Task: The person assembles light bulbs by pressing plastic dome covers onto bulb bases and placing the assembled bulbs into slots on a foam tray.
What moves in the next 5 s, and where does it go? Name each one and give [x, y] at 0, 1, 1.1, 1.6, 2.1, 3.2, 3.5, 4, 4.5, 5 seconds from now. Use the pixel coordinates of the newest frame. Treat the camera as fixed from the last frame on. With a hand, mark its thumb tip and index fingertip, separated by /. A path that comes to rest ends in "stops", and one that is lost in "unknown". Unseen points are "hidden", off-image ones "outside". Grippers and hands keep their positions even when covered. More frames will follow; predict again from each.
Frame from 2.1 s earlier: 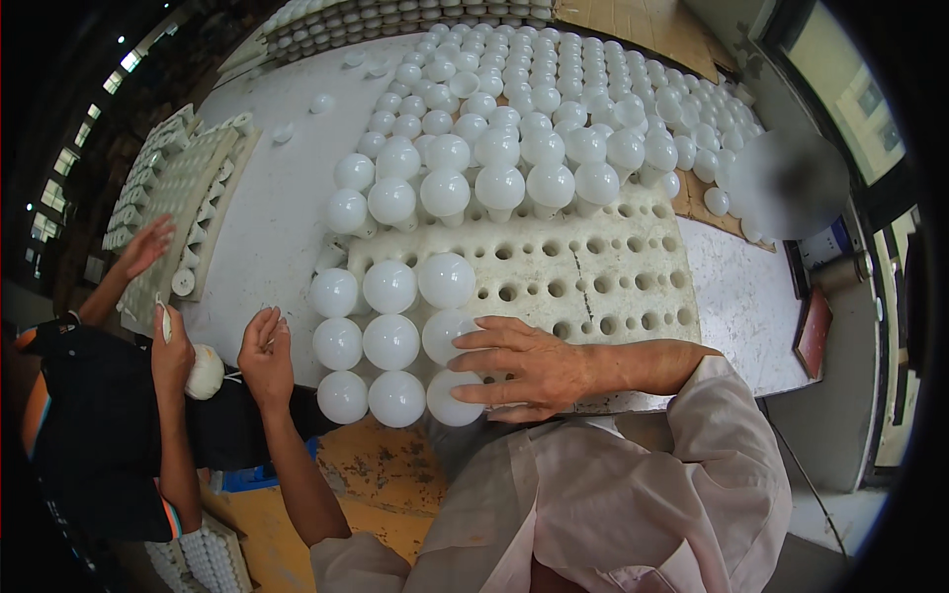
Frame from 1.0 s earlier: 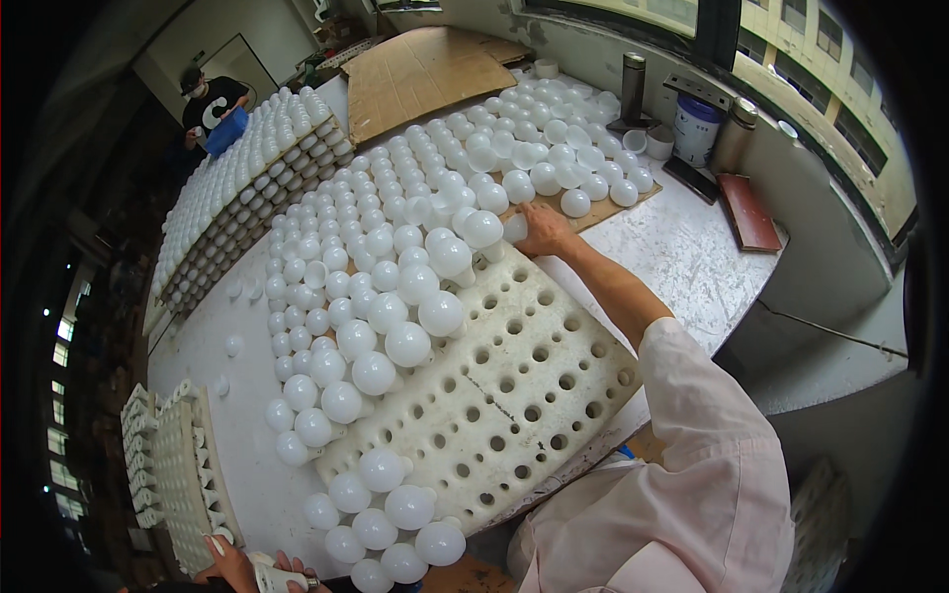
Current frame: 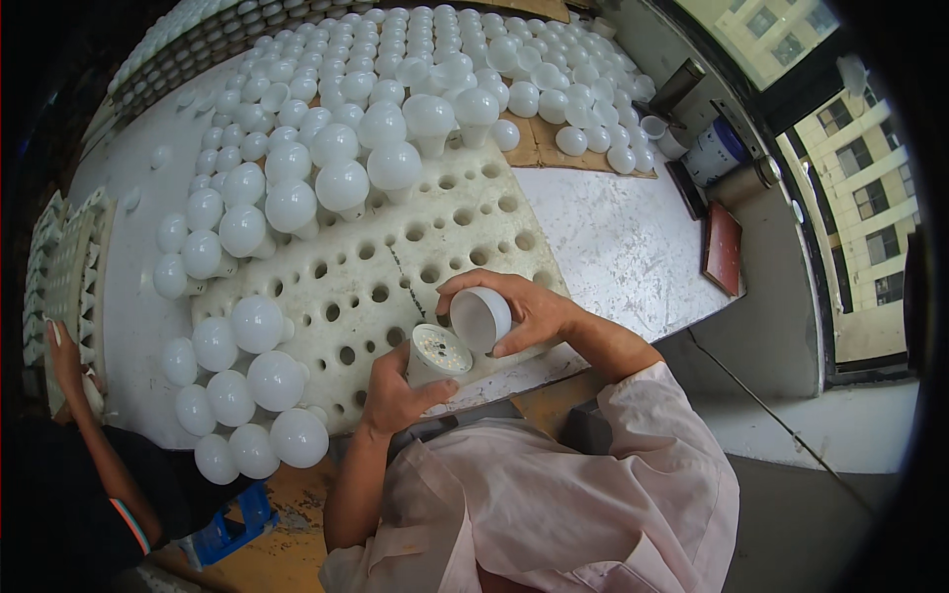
white plastic dome cover: [480, 319] [468, 361] [465, 365] [466, 370] [453, 289] [442, 155] stops
white LED bulb base: [436, 359] [442, 373] [439, 374] [442, 379] [437, 329] [431, 187] hidden hidden hidden hidden
left hand: [450, 386]/[447, 353] [465, 395]/[455, 362] [466, 397]/[455, 361] [467, 399]/[455, 369] [431, 372]/[428, 341] [365, 407]/[362, 385] [402, 413]/[372, 374] [410, 386]/[373, 357] [413, 374]/[381, 342] [399, 390]/[371, 357]
right hand: [494, 359]/[442, 288] [477, 393]/[422, 344] [465, 399]/[417, 352] [466, 395]/[439, 370] [458, 335]/[442, 258] [512, 214]/[506, 218] [531, 181]/[519, 159] [516, 177]/[507, 161] [510, 184]/[502, 166] [514, 193]/[505, 177]

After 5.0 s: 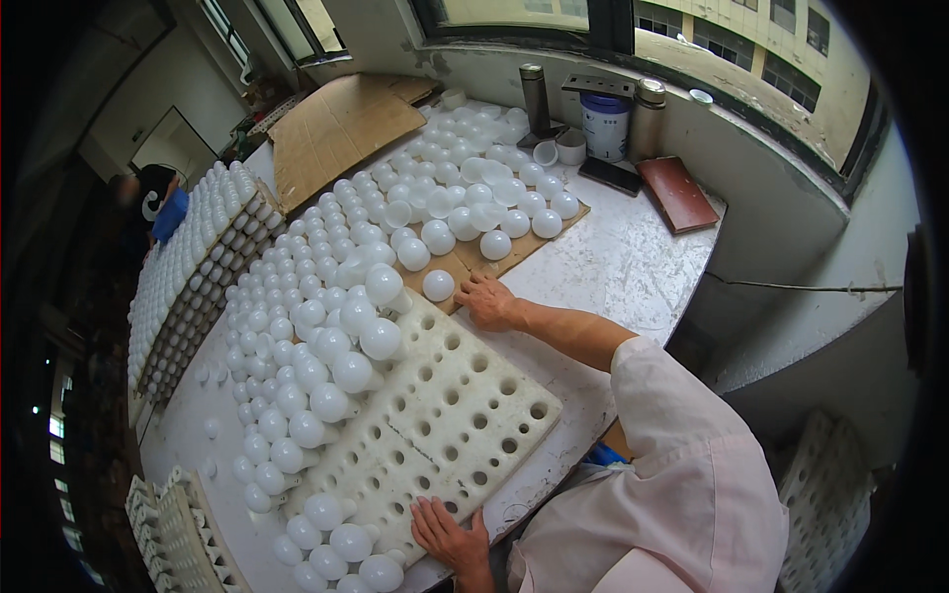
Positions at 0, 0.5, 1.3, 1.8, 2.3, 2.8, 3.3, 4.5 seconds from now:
white plastic dome cover: [546, 153] [546, 153] [540, 148] [543, 166] [546, 150] [520, 166] [503, 239] [398, 424]
left hand: [476, 513]/[433, 501] [482, 513]/[440, 507] [508, 536]/[459, 529] [494, 516]/[446, 513] [496, 520]/[447, 518] [493, 518]/[445, 516] [483, 511]/[442, 509] [289, 564]/[262, 552]
right hand: [475, 309]/[461, 300] [556, 188]/[555, 168] [548, 164]/[548, 160] [552, 182]/[552, 179] [536, 164]/[542, 156] [525, 178]/[525, 167] [507, 265]/[517, 250] [407, 438]/[384, 400]

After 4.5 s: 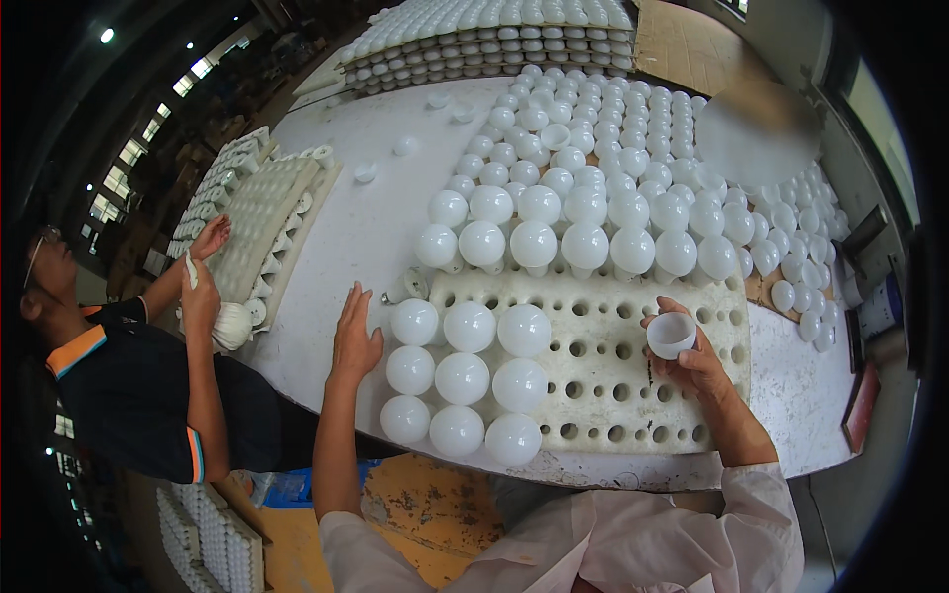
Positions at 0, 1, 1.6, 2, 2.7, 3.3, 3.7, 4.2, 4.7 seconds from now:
white plastic dome cover: [670, 335] [675, 386] [672, 428] [656, 439] [654, 465] [636, 412] [617, 333] [587, 337] [587, 337]
white LED bulb base: [411, 285] [596, 463] [626, 445] [620, 449] [619, 463] [612, 440] [604, 360] hidden hidden
left hand: [374, 324]/[362, 291] [603, 495]/[594, 448] [632, 472]/[630, 436] [627, 475]/[624, 440] [632, 483]/[629, 452] [599, 411]/[622, 420] [611, 433]/[620, 416] [600, 454]/[600, 431] [587, 496]/[590, 473]
right hand: [681, 357]/[659, 300] [663, 424]/[655, 353] [666, 466]/[648, 402] [651, 472]/[634, 412] [629, 481]/[628, 449] [620, 456]/[626, 382] [607, 359]/[618, 296] [731, 306]/[744, 271] [758, 253]/[778, 240]

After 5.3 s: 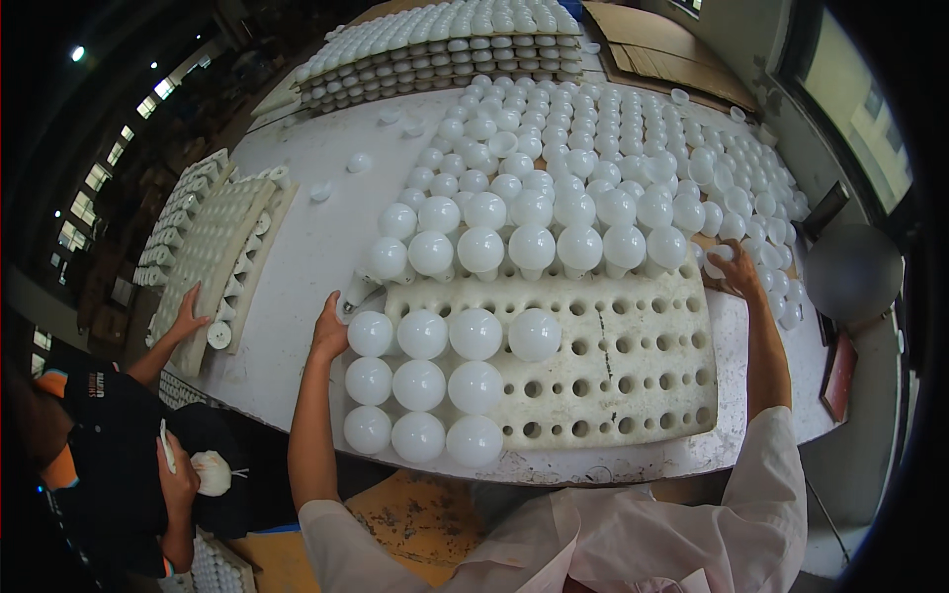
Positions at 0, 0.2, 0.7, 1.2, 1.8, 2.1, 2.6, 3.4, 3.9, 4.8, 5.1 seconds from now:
white plastic dome cover: [719, 261] [717, 271] [751, 275] [718, 338] [648, 409] [643, 414] [625, 435] [624, 441] [623, 435] [618, 448] [612, 442]
white LED bulb base: [353, 298] [352, 279] [302, 306] [413, 520] [602, 430] [600, 431] [593, 439] [589, 441] [592, 434] [583, 437] [579, 431]
left hand: [360, 322]/[334, 294] [365, 297]/[345, 280] [314, 315]/[312, 302] [438, 559]/[430, 481] [609, 459]/[605, 422] [608, 459]/[602, 427] [606, 464]/[599, 436] [607, 459]/[597, 443] [612, 451]/[602, 441] [605, 451]/[600, 442] [604, 448]/[597, 443]
right hand: [709, 266]/[722, 244] [707, 283]/[724, 267] [733, 280]/[754, 258] [703, 372]/[710, 299] [636, 452]/[627, 386] [632, 453]/[623, 390] [618, 469]/[602, 408] [604, 459]/[599, 426] [602, 455]/[605, 423] [597, 457]/[588, 439] [594, 450]/[589, 432]

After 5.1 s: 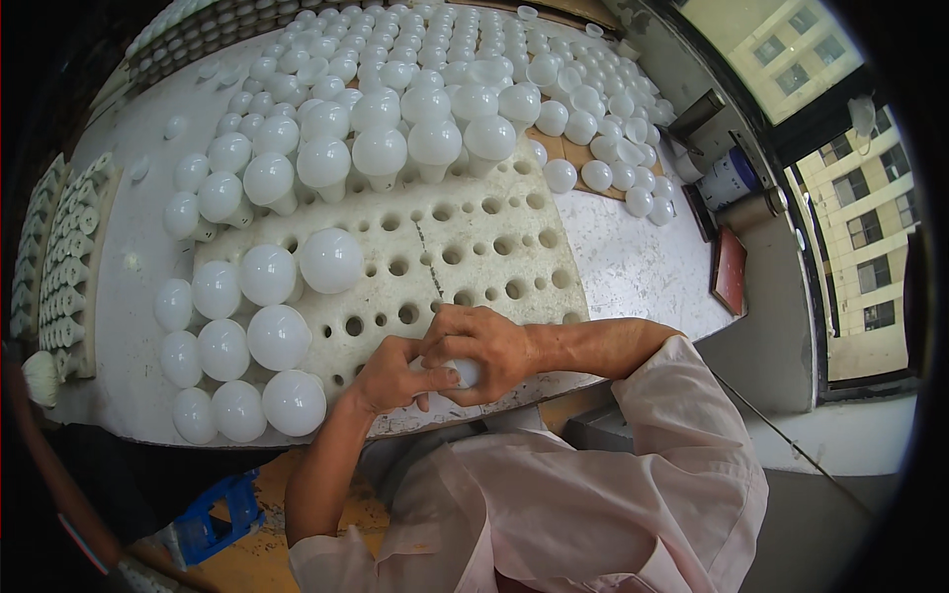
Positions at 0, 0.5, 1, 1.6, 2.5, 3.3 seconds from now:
white plastic dome cover: [461, 371] [453, 313] [342, 327] stops
white plastic dome cover: [559, 175] [559, 175] [559, 175] [547, 177] [522, 208] [539, 179]
left hand: [457, 379]/[452, 374] [397, 330]/[440, 348] [415, 413]/[415, 386] [406, 444]/[391, 415] [202, 398]/[203, 386] [201, 406]/[190, 393]
right hand: [448, 383]/[431, 364] [451, 358]/[431, 284] [375, 348]/[324, 302] [541, 196]/[552, 162] [509, 235]/[515, 178] [538, 185]/[534, 157]

